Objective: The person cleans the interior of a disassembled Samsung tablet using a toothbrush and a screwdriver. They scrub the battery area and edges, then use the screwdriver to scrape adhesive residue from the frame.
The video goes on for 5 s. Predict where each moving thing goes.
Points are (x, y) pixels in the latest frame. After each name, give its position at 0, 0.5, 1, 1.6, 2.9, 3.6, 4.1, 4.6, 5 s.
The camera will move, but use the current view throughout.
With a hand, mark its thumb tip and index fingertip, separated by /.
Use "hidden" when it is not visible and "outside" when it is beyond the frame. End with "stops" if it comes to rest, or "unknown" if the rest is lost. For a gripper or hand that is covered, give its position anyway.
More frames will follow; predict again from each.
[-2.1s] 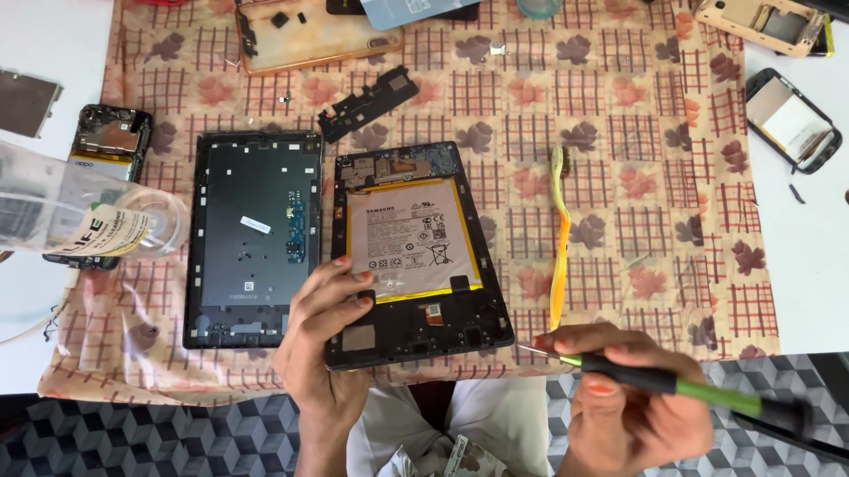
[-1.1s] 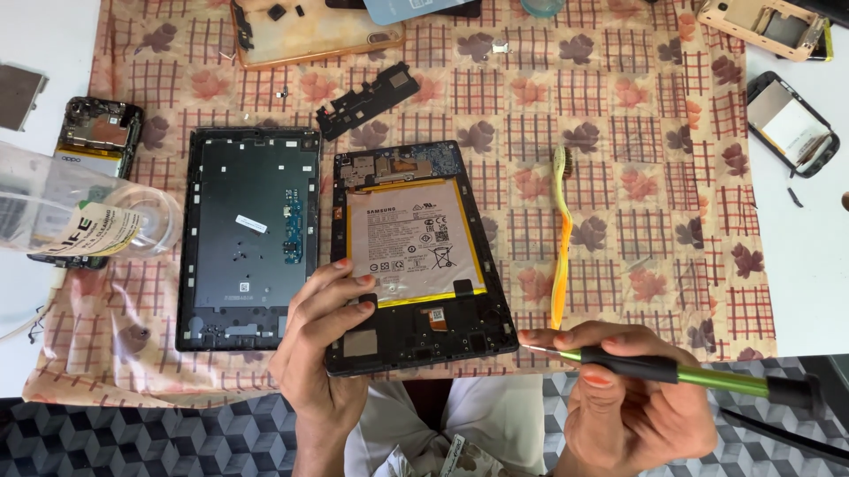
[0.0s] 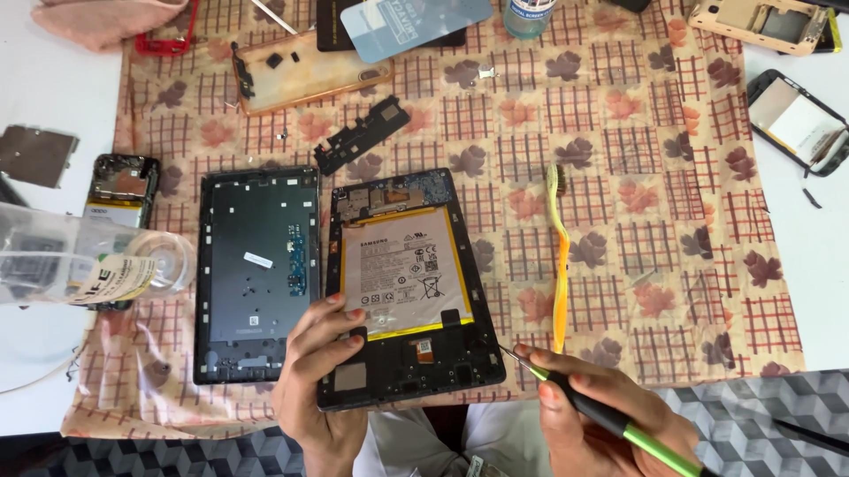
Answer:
green and black screwdriver: (621, 427) (579, 372) (622, 395) (597, 371) (661, 244) (653, 200) stops
yellow and orange toothbrush: (562, 258) (562, 258) (562, 258) (562, 258) (562, 258) (577, 258) (511, 324) stops
right hand: (551, 391)/(580, 369) (523, 344)/(552, 326) (547, 361)/(571, 339) (539, 349)/(557, 333) (620, 260)/(625, 245) (581, 290)/(572, 236) (523, 370)/(514, 324) (516, 363)/(511, 325) (508, 371)/(504, 333)

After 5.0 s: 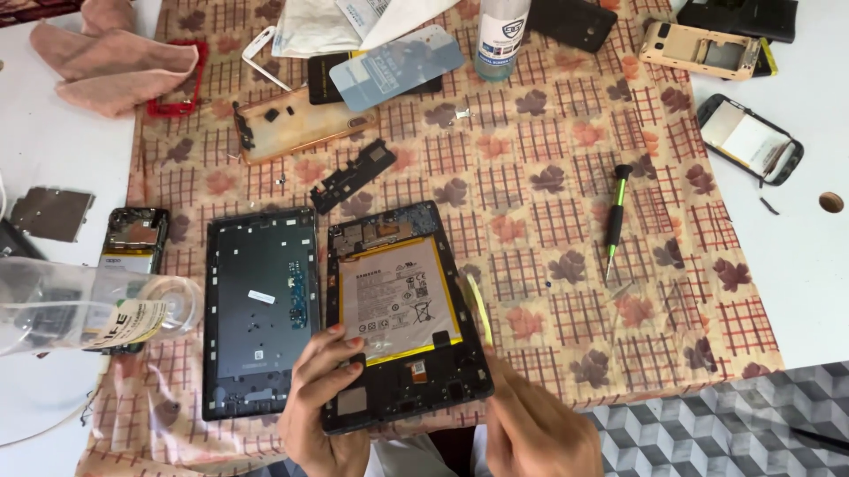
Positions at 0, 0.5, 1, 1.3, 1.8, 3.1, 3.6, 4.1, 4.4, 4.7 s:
yellow and orange toothbrush: (491, 350) (500, 355) (494, 360) (522, 409) (539, 423) (533, 399) (543, 386) (546, 378) (536, 388) (542, 384)
left hand: (358, 374)/(352, 368) (360, 381)/(350, 372) (363, 381)/(350, 373) (356, 377)/(351, 370) (348, 390)/(346, 370) (383, 391)/(379, 357) (388, 388)/(379, 356) (381, 379)/(380, 358) (368, 382)/(379, 363) (370, 381)/(375, 361)
right hand: (495, 395)/(487, 357) (513, 385)/(511, 349) (507, 394)/(503, 358) (524, 424)/(525, 387) (541, 445)/(538, 407) (533, 411)/(537, 382) (543, 408)/(551, 374) (544, 404)/(551, 371) (546, 405)/(545, 372) (553, 401)/(558, 368)

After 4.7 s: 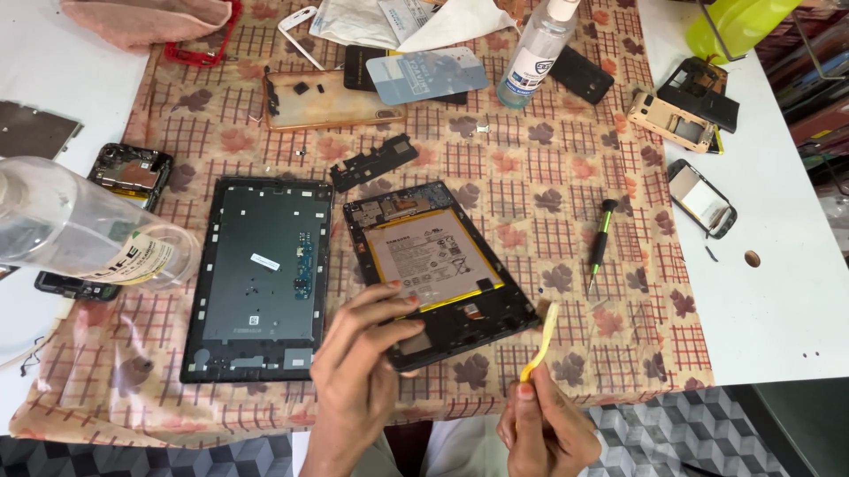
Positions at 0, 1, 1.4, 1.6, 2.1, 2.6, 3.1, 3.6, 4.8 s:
opened Samsung tablet with exposed battery: (435, 269) (438, 273) (434, 271) (436, 273) (426, 274) (433, 275) (441, 278) (437, 287) (437, 277)
yellow and orange toothbrush: (528, 371) (602, 327) (590, 299) (592, 311) (610, 341) (607, 316) (540, 379) (549, 379) (541, 366)
left hand: (392, 345)/(410, 322) (399, 340)/(412, 323) (386, 333)/(399, 322) (388, 329)/(400, 321) (407, 342)/(390, 323) (400, 334)/(394, 321) (424, 358)/(413, 318) (422, 351)/(408, 321) (391, 357)/(418, 327)
right hand: (533, 389)/(542, 359) (569, 319)/(568, 309) (536, 319)/(532, 306) (533, 313)/(529, 301) (536, 332)/(534, 312) (595, 333)/(574, 288) (556, 374)/(524, 383) (555, 375)/(525, 380) (550, 364)/(522, 366)

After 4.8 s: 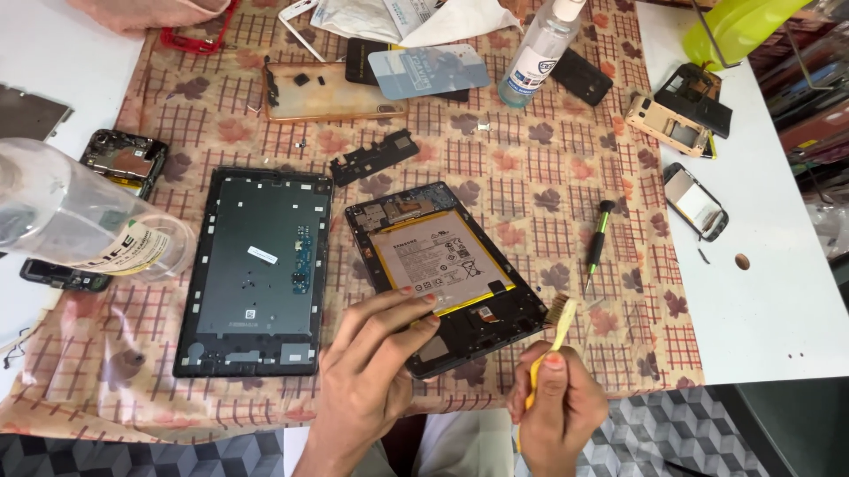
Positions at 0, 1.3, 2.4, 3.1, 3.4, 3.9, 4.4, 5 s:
yellow and orange toothbrush: (539, 366) (534, 375) (546, 383) (538, 368) (549, 378) (545, 370) (518, 390) (523, 401)
right hand: (549, 363)/(520, 366) (547, 364)/(521, 368) (555, 373)/(532, 376) (548, 359)/(526, 359) (559, 363)/(536, 367) (552, 360)/(531, 364) (533, 383)/(508, 387) (532, 393)/(503, 403)

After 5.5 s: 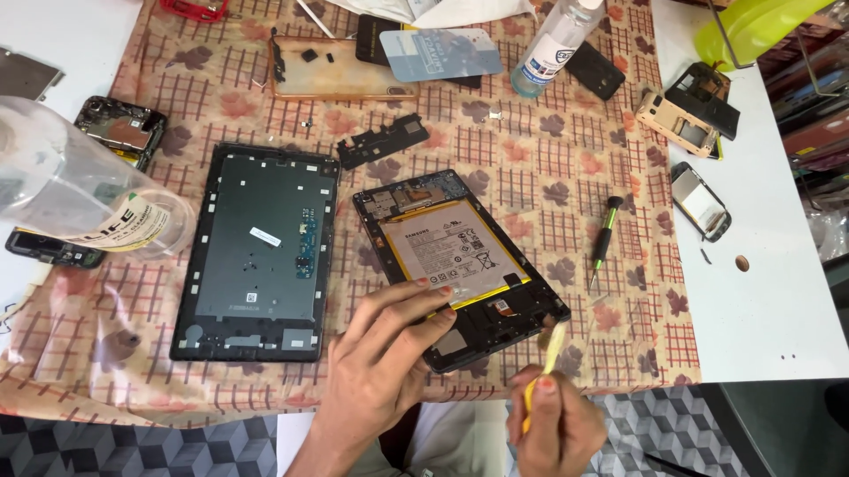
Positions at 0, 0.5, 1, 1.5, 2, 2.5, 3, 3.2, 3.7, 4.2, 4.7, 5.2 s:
yellow and orange toothbrush: (535, 384) (519, 398) (512, 398) (474, 424) (481, 409) (514, 395) (502, 409) (560, 376) (517, 408) (581, 350) (531, 247) (531, 247)
left hand: (419, 345)/(444, 314) (414, 346)/(444, 312) (417, 349)/(445, 315) (411, 347)/(444, 316) (411, 343)/(443, 316) (415, 343)/(441, 319) (408, 343)/(442, 317) (411, 345)/(442, 316) (406, 343)/(440, 317) (410, 345)/(436, 314) (406, 341)/(432, 311) (400, 344)/(430, 306)
right hand: (543, 385)/(512, 393) (532, 386)/(503, 391) (533, 391)/(507, 393) (478, 415)/(459, 417) (499, 405)/(472, 402) (513, 388)/(490, 391) (510, 399)/(485, 398) (569, 373)/(539, 370) (514, 392)/(499, 386) (588, 334)/(565, 323) (599, 304)/(600, 278) (649, 317)/(651, 304)

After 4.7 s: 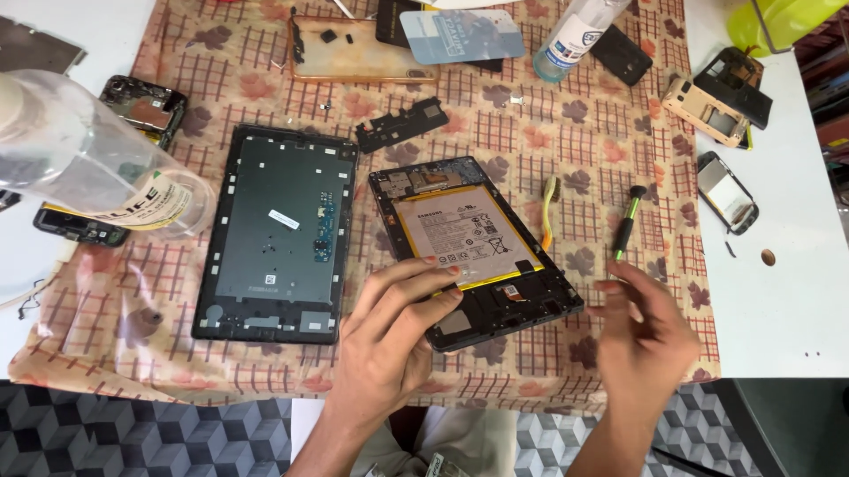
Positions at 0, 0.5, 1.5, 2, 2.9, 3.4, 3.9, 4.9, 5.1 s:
right hand: (617, 292)/(619, 266) (667, 307)/(670, 294) (572, 275)/(575, 269) (541, 354)/(548, 344) (511, 337)/(506, 318) (527, 317)/(522, 296) (506, 331)/(512, 322) (497, 338)/(503, 333) (493, 334)/(511, 329)

